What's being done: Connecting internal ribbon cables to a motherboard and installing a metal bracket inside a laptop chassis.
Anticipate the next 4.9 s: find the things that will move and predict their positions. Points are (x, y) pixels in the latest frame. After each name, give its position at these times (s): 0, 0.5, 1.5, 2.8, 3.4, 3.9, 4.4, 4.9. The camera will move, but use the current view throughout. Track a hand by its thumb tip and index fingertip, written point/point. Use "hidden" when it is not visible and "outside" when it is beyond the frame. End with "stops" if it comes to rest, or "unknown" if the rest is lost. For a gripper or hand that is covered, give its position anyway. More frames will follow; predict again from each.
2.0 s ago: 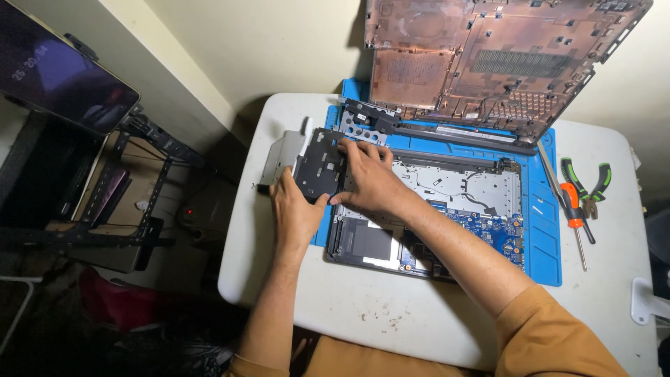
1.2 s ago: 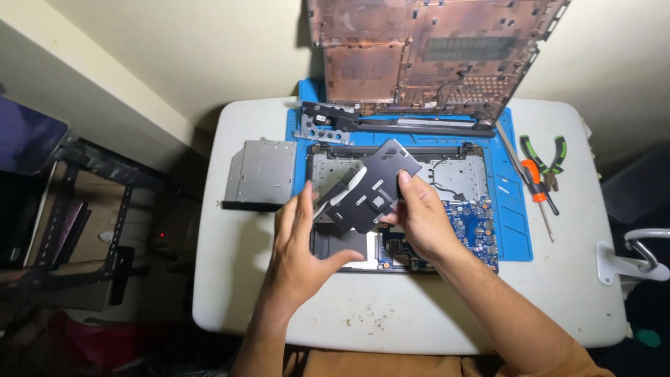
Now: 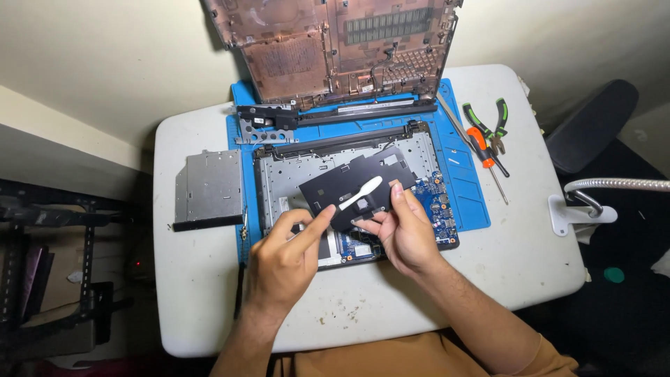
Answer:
black and silver metal shield plate: (357, 186) (388, 173) (369, 201) (411, 190) (354, 187) (400, 206) (403, 251) (400, 235)
white and black toothbrush: (334, 210) (349, 238) (339, 223) (244, 208) stops
left hand: (311, 223)/(332, 208) (316, 249)/(346, 237) (312, 234)/(338, 222) (347, 241)/(349, 224) (332, 236)/(322, 222) (358, 258)/(329, 227) (379, 290)/(358, 221) (374, 270)/(367, 223)
right hand: (396, 186)/(377, 188) (427, 182)/(416, 185) (409, 197)/(396, 206) (407, 213)/(392, 200) (427, 224)/(430, 211) (441, 226)/(435, 224) (441, 230)/(429, 235) (435, 217)/(425, 218)

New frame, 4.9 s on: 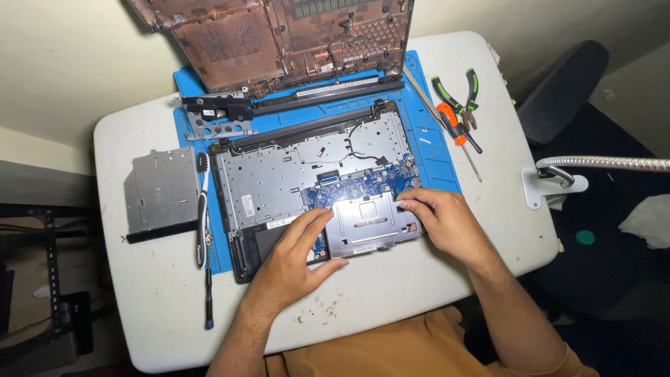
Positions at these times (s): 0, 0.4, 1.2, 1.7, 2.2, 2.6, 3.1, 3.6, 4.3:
black and silver metal shield plate: (370, 222) (365, 203) (366, 203) (367, 201) (365, 200) (364, 199) (364, 203) (368, 202) (367, 223)
left hand: (345, 262)/(333, 213) (335, 238)/(327, 201) (337, 235)/(333, 205) (338, 233)/(333, 209) (336, 232)/(333, 209) (336, 230)/(331, 210) (339, 235)/(333, 206) (341, 236)/(328, 208) (336, 263)/(333, 234)
right hand: (405, 200)/(396, 202) (393, 226)/(393, 173) (402, 215)/(396, 178) (405, 212)/(397, 177) (403, 210)/(395, 177) (402, 212)/(394, 180) (403, 216)/(398, 183) (410, 216)/(408, 179) (411, 234)/(404, 199)

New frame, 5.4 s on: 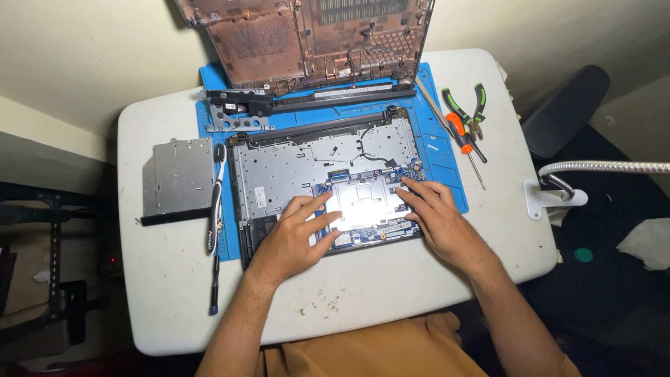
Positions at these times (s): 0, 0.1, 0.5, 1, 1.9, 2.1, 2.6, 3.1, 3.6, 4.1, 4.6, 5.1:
black precision screwdriver with blue cap: (216, 274) (216, 274) (216, 274) (216, 274) (217, 266) (221, 265) (258, 220) (311, 161) (322, 158) (331, 152) hidden hidden
left hand: (338, 232)/(342, 217) (338, 232)/(341, 217) (343, 223)/(345, 199) (342, 222)/(342, 198) (219, 275)/(213, 268) (217, 280)/(222, 271) (260, 215)/(252, 213) (320, 155)/(319, 158) (331, 151)/(327, 154) (341, 150)/(339, 151) (348, 143)/(349, 149) (376, 154)/(360, 154)
right hand: (407, 215)/(398, 192) (407, 214)/(398, 193) (390, 214)/(386, 185) (384, 213)/(381, 189) (385, 215)/(383, 190) (386, 215)/(383, 188) (384, 211)/(376, 189) (390, 211)/(364, 198) stops

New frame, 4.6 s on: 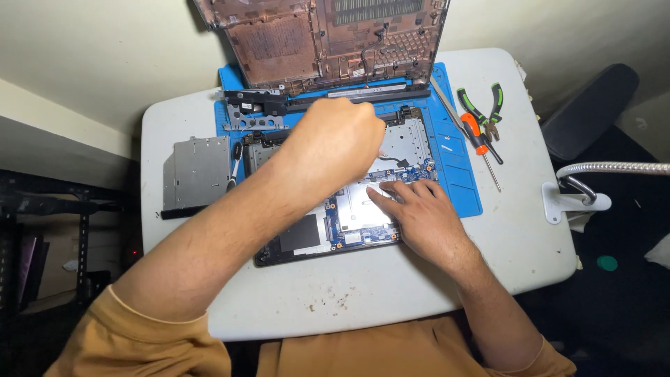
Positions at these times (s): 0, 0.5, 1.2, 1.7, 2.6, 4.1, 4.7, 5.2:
left hand: (358, 143)/(359, 149) (386, 154)/(370, 154) (365, 141)/(356, 154) (371, 140)/(361, 152) (358, 153)/(351, 155) (392, 145)/(385, 143) (419, 144)/(394, 141) (421, 144)/(393, 139)
right hand: (400, 211)/(375, 198) (401, 212)/(375, 199) (400, 212)/(375, 199) (398, 212)/(375, 200) (395, 213)/(373, 200) (392, 211)/(392, 181) stops

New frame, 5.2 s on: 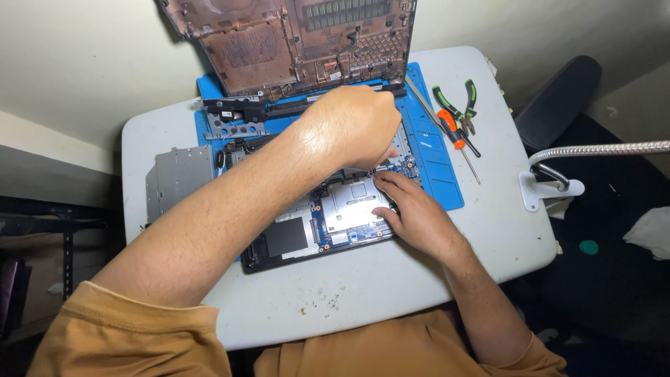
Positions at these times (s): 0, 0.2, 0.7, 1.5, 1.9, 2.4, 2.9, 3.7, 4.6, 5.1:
left hand: (399, 141)/(372, 139) (387, 131)/(375, 139) (388, 131)/(378, 140) (392, 121)/(380, 135) (384, 127)/(373, 137) (396, 128)/(382, 142) (314, 157)/(302, 169) (325, 166)/(314, 169) (348, 165)/(338, 175) (341, 168)/(332, 180)
right hand: (377, 209)/(375, 182) (378, 209)/(375, 183) (377, 208)/(375, 183) (377, 207)/(375, 179) (378, 207)/(375, 179) (378, 207)/(375, 181) (382, 210)/(361, 192) (391, 214)/(350, 200) (375, 209)/(372, 184) (379, 210)/(373, 187)

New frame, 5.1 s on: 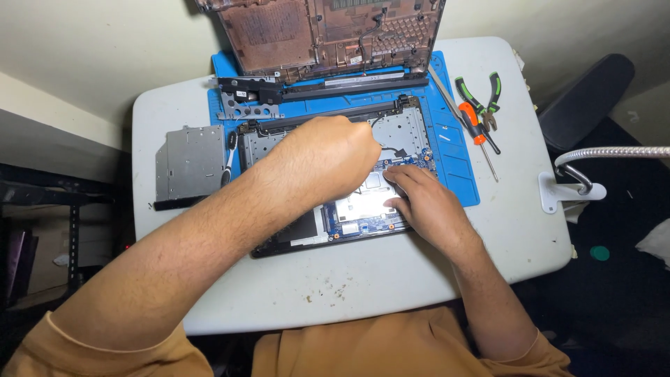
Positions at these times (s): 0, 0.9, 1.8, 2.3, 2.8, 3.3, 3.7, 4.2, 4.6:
left hand: (359, 155)/(348, 168) (376, 161)/(360, 171) (371, 156)/(362, 169) (371, 156)/(359, 169) (366, 150)/(354, 163) (370, 150)/(358, 161) (369, 151)/(358, 160) (401, 159)/(392, 169) (408, 147)/(395, 160)
right hand: (392, 201)/(388, 178) (388, 205)/(387, 181) (388, 204)/(386, 178) (388, 204)/(386, 180) (387, 205)/(387, 179) (388, 204)/(390, 186) (387, 203)/(389, 187) (386, 203)/(392, 180) (408, 205)/(409, 176)

